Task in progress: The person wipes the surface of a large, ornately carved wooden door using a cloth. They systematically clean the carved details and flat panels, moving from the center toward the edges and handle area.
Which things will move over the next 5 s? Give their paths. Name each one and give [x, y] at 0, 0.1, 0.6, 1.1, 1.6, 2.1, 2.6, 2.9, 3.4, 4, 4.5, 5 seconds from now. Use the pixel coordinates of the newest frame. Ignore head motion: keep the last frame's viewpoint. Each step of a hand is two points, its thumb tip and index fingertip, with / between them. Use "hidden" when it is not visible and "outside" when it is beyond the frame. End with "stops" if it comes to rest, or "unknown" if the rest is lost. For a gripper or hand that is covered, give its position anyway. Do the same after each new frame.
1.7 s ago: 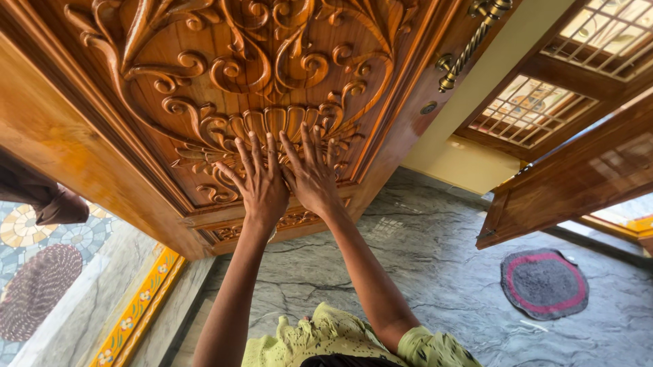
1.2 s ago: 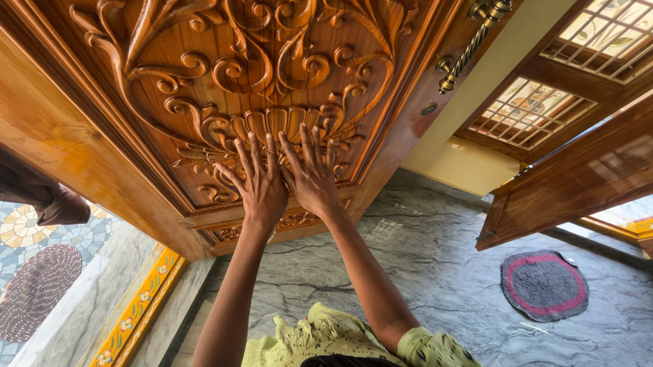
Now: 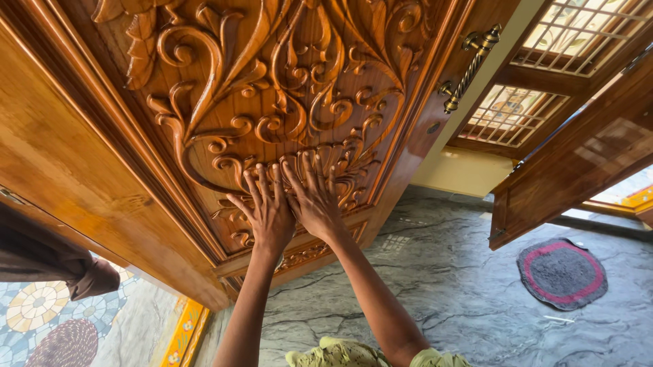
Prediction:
grey-green cleaning cloth: hidden hidden hidden hidden hidden [310, 237] [461, 114] [445, 116] [443, 110] stops
left hand: [286, 199]/[273, 166] [285, 196]/[273, 165] [286, 196]/[271, 165] [284, 200]/[273, 166] [292, 198]/[279, 165] [293, 177]/[284, 158] [287, 179]/[283, 165] [293, 181]/[290, 168] [304, 185]/[299, 164] [297, 189]/[269, 154] [286, 200]/[269, 162] [287, 202]/[271, 164]
right hand: [287, 195]/[287, 164] [287, 194]/[286, 164] [288, 194]/[284, 164] [285, 194]/[282, 163] [291, 197]/[290, 164] [303, 205]/[297, 201] [454, 79]/[453, 79] [456, 94]/[464, 89] [369, 138]/[377, 128] [289, 178]/[297, 143] [283, 192]/[284, 160] [283, 198]/[280, 167]

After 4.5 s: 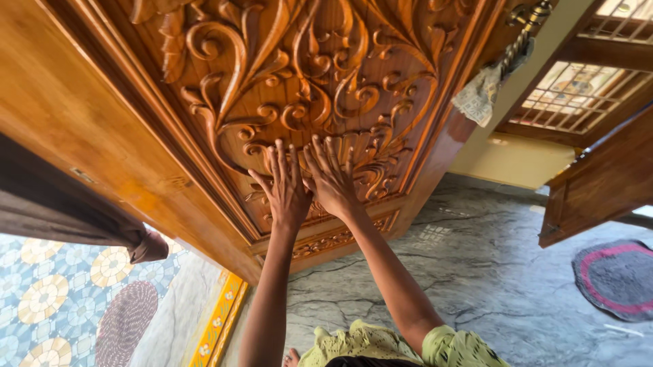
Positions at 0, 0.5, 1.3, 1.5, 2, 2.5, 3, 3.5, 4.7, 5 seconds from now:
left hand: [306, 186]/[290, 147] [307, 189]/[292, 149] [311, 184]/[299, 148] [311, 187]/[298, 148] [328, 194]/[298, 150] [331, 196]/[301, 152] stops
right hand: [304, 178]/[306, 146] [304, 183]/[302, 153] [315, 186]/[306, 158] [315, 184]/[308, 157] stops

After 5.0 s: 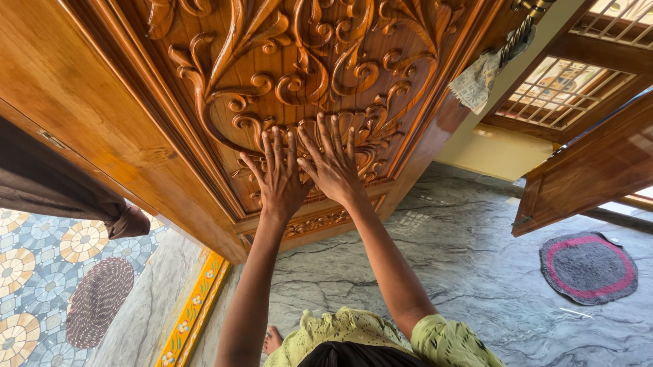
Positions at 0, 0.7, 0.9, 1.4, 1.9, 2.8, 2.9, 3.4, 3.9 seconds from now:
grey-green cleaning cloth: [476, 83] [476, 83] [476, 83] [476, 83] [476, 83] [476, 83] [476, 83] [476, 83] [407, 137]
left hand: [321, 177]/[290, 132] [304, 172]/[294, 132] [313, 176]/[292, 133] [308, 177]/[294, 136] [305, 177]/[294, 134] [309, 173]/[292, 129] [308, 170]/[295, 129] [337, 168]/[313, 124] [344, 157]/[335, 145]
right hand: [298, 162]/[300, 129] [301, 177]/[299, 171] [308, 166]/[302, 158] [308, 172]/[301, 167] [305, 172]/[298, 169] [298, 159]/[305, 125] [299, 160]/[305, 127] [429, 107]/[473, 101] [349, 155]/[344, 151]

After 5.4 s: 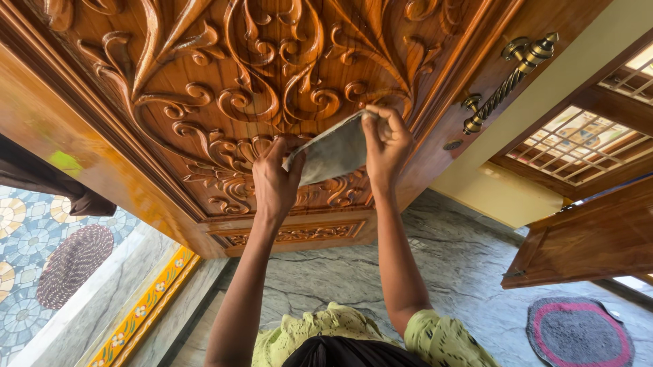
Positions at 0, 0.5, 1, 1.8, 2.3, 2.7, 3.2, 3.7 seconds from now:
grey-green cleaning cloth: [332, 153] [297, 66] outside outside [305, 18] [371, 26] [399, 14] outside
left hand: [301, 151]/[299, 145] [179, 114]/[155, 94] [108, 88]/[39, 57] outside outside outside [452, 336]/[468, 337] [254, 168]/[243, 160]
right hand: [365, 113]/[367, 106] [273, 86]/[295, 47] [243, 32]/outside [296, 28]/outside [326, 64]/[334, 17] [374, 74]/[376, 31] [378, 59]/[381, 21] [269, 29]/outside

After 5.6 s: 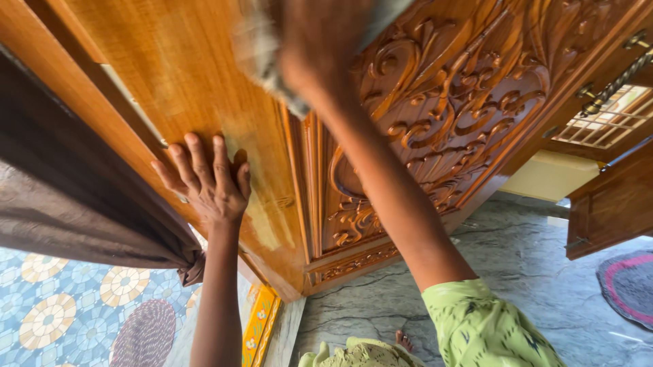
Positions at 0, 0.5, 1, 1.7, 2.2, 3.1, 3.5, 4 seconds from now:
grey-green cleaning cloth: hidden [153, 80] [360, 40] [238, 73] [293, 111] [303, 141] [309, 178] [250, 173]
left hand: [243, 164]/[217, 138] [245, 177]/[210, 165] [225, 163]/[194, 147] [235, 188]/[190, 164] [230, 187]/[193, 157] [234, 202]/[199, 147] [228, 198]/[198, 146] [202, 207]/[201, 166]

